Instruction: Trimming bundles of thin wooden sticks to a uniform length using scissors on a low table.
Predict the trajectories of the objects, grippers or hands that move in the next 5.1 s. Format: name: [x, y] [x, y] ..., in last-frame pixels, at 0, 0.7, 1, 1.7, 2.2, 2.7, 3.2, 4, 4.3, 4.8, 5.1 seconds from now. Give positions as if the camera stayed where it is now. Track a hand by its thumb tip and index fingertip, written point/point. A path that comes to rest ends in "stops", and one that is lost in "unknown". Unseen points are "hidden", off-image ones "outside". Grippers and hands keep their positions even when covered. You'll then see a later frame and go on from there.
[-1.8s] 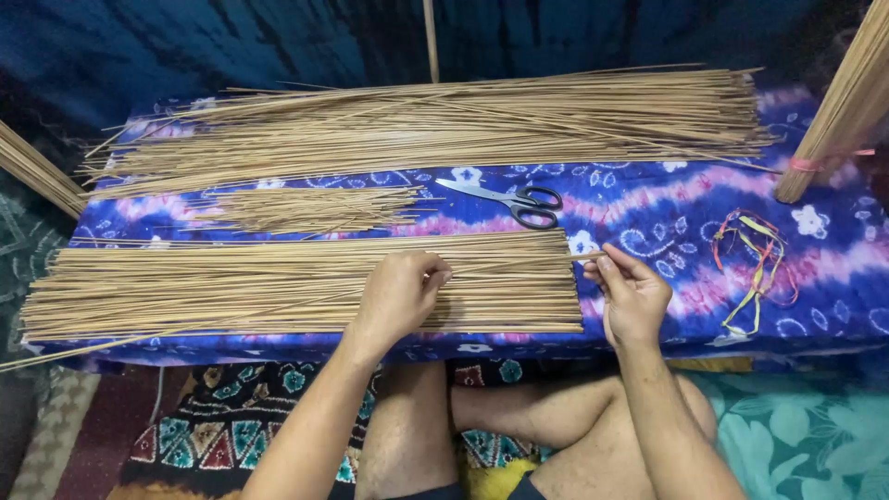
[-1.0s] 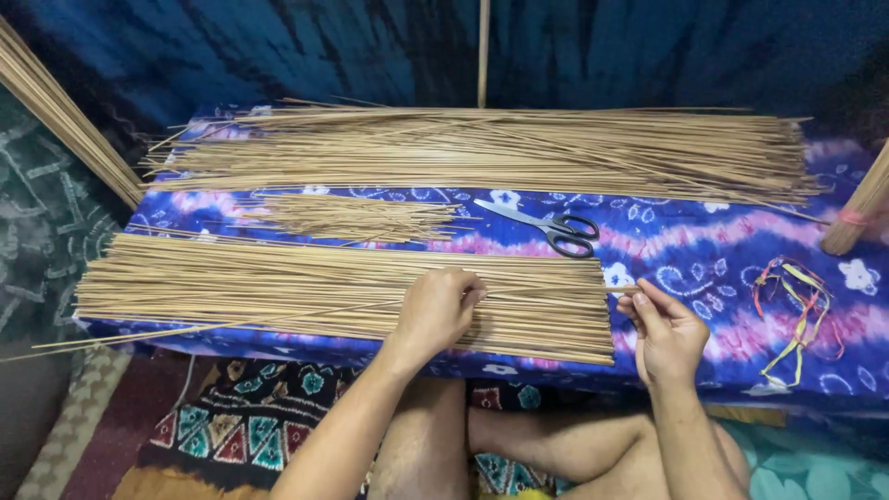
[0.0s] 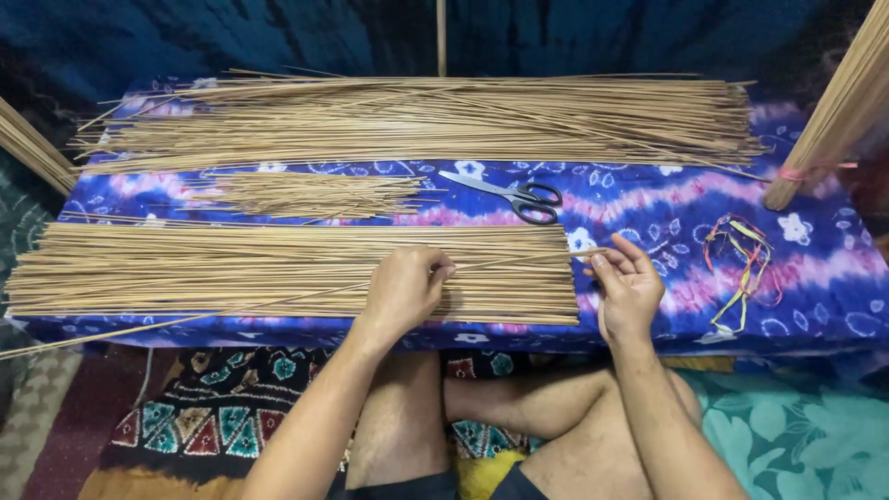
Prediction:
long thin wooden stick: [313, 296] [306, 298] [309, 296] [351, 285] [436, 272] [489, 287] [581, 317] [587, 330] [629, 344] [595, 344] [526, 333]
left hand: [442, 274]/[447, 274] [451, 276]/[454, 276] [471, 281]/[475, 285] [442, 278]/[445, 289] [425, 279]/[421, 279] [457, 290]/[458, 275] [471, 295]/[472, 279] [478, 300]/[479, 283] [439, 287]/[443, 267] [438, 285]/[443, 281] [426, 257]/[432, 238]
right hand: [596, 260]/[615, 238] [622, 256]/[644, 234] [512, 291]/[505, 279] [535, 295]/[534, 296] [568, 292]/[555, 289] [517, 302]/[509, 298] [504, 312]/[499, 308] [507, 316]/[500, 311] [538, 311]/[529, 311] [536, 307]/[523, 313] [512, 317]/[495, 318]

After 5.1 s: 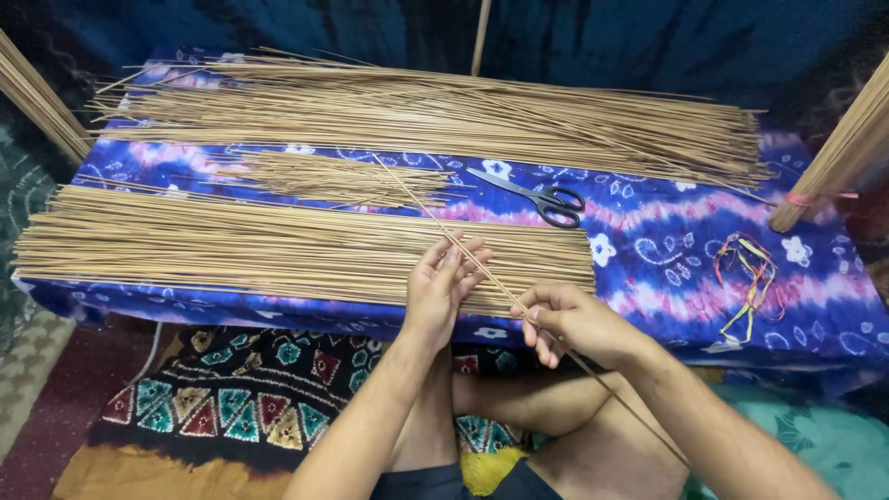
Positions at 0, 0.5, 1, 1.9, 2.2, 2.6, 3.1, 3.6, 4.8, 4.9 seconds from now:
black-handled scissors: [536, 197] [536, 197] [532, 195] [537, 195] [525, 226] [493, 247] [493, 243] [498, 246] [539, 205] [538, 206]
long thin wooden stick: [546, 331] [511, 338] [503, 337] [496, 335] [502, 346] [501, 345] [499, 344] [499, 346] [513, 344] [515, 344]
left hand: [455, 249]/[459, 232] [449, 245]/[444, 233] [443, 251]/[440, 239] [442, 254]/[440, 242] [446, 259]/[445, 248] [444, 258]/[446, 250] [446, 264]/[450, 251] [448, 264]/[453, 256] [447, 252]/[444, 241] [445, 249]/[442, 239]
right hand: [534, 314]/[515, 314] [507, 326]/[491, 321] [560, 212]/[561, 203] [571, 218]/[574, 201] [524, 266]/[574, 255] [497, 284]/[538, 268] [499, 275]/[537, 260] [507, 278]/[540, 260] [564, 224]/[566, 211] [567, 225]/[567, 213]

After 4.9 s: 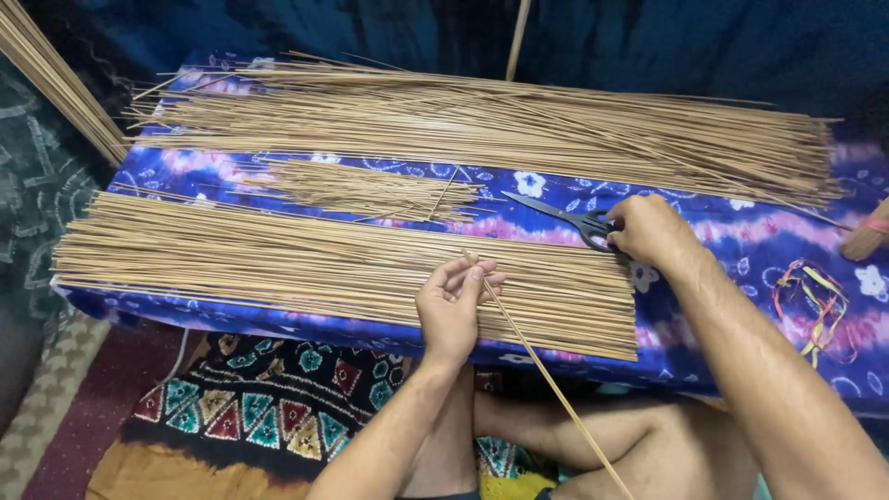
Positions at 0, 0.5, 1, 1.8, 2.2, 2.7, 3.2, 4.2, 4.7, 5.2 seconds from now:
long thin wooden stick: [547, 378] [598, 361] [640, 333] [513, 294] [463, 297] [378, 292] [344, 290] [356, 293] [366, 297] [360, 259]
left hand: [474, 270]/[472, 258] [398, 226]/[391, 215] [351, 229]/[276, 224] [444, 280]/[447, 280] [524, 313]/[522, 313] [515, 319]/[512, 316] [489, 300]/[488, 302] [516, 296]/[516, 295] [520, 295]/[522, 296] [505, 268]/[505, 269]
right hand: [609, 242]/[609, 228] [529, 315]/[513, 324] [562, 306]/[558, 318] [618, 315]/[608, 314] [563, 327]/[561, 328] [574, 329]/[562, 327] [631, 327]/[616, 323] [662, 293]/[671, 283] [662, 294]/[673, 284] [642, 291]/[650, 284]

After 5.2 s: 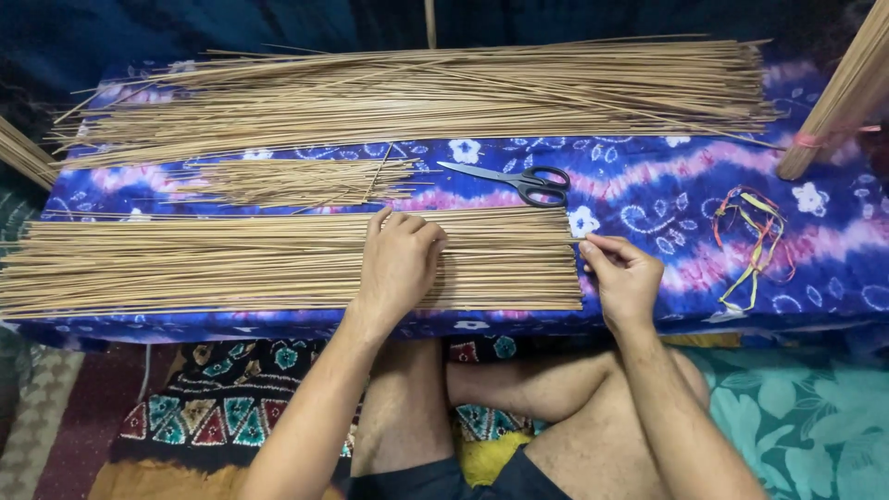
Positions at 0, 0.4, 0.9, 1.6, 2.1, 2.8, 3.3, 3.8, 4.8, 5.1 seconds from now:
left hand: [440, 245]/[440, 245] [432, 238]/[429, 240] [430, 238]/[428, 240] [424, 268]/[410, 231] [430, 275]/[413, 236] [428, 276]/[411, 237] [431, 275]/[412, 237] stops
right hand: [582, 246]/[590, 237] [577, 252]/[575, 230] [574, 256]/[570, 231] [543, 330]/[588, 272] [539, 295]/[585, 241] [534, 289]/[578, 238] [534, 289]/[578, 238] [540, 312]/[601, 248] [568, 240]/[581, 215] [538, 251]/[566, 201]

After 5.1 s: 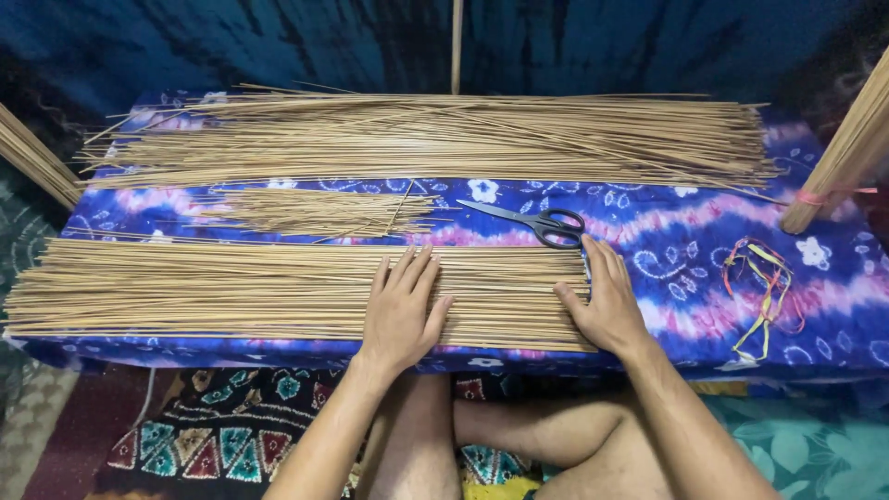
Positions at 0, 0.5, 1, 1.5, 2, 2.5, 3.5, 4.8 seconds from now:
right hand: [556, 286]/[583, 240] [566, 286]/[582, 245] [588, 287]/[586, 242] [617, 281]/[604, 234] [620, 288]/[607, 236] [624, 280]/[612, 235] [609, 278]/[608, 236] [614, 277]/[612, 241]

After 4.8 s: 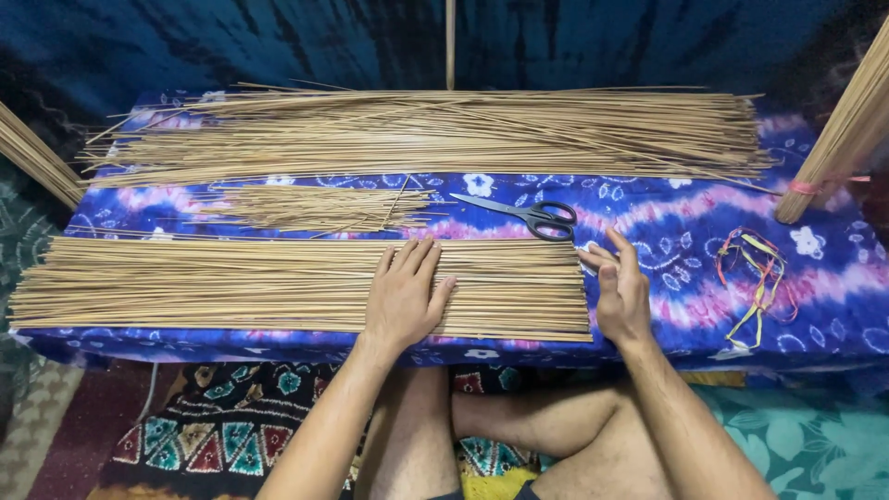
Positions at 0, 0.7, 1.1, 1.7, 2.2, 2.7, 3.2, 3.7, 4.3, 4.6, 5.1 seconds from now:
right hand: [609, 266]/[607, 231] [618, 262]/[609, 232] [621, 262]/[610, 233] [625, 260]/[612, 236] [630, 259]/[612, 235] [629, 258]/[612, 235] [627, 261]/[614, 234] [625, 260]/[611, 231] [626, 268]/[610, 248] [633, 271]/[610, 251] [625, 273]/[603, 249]

